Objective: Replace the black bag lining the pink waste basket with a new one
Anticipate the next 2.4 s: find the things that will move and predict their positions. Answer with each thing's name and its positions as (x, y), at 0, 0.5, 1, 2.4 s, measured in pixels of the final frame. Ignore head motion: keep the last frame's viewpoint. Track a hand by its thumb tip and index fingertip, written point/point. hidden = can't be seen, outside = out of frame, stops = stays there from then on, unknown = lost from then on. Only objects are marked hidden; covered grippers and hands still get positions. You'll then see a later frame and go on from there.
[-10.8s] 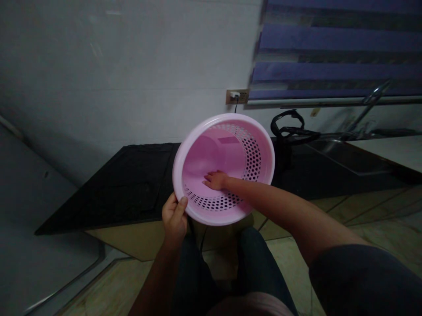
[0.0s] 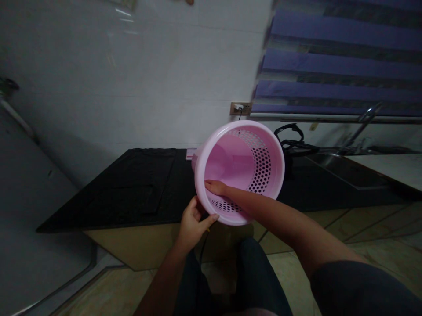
left hand: (219, 214)/(209, 196) (218, 213)/(210, 200) (216, 212)/(214, 204) (205, 205)/(207, 206)

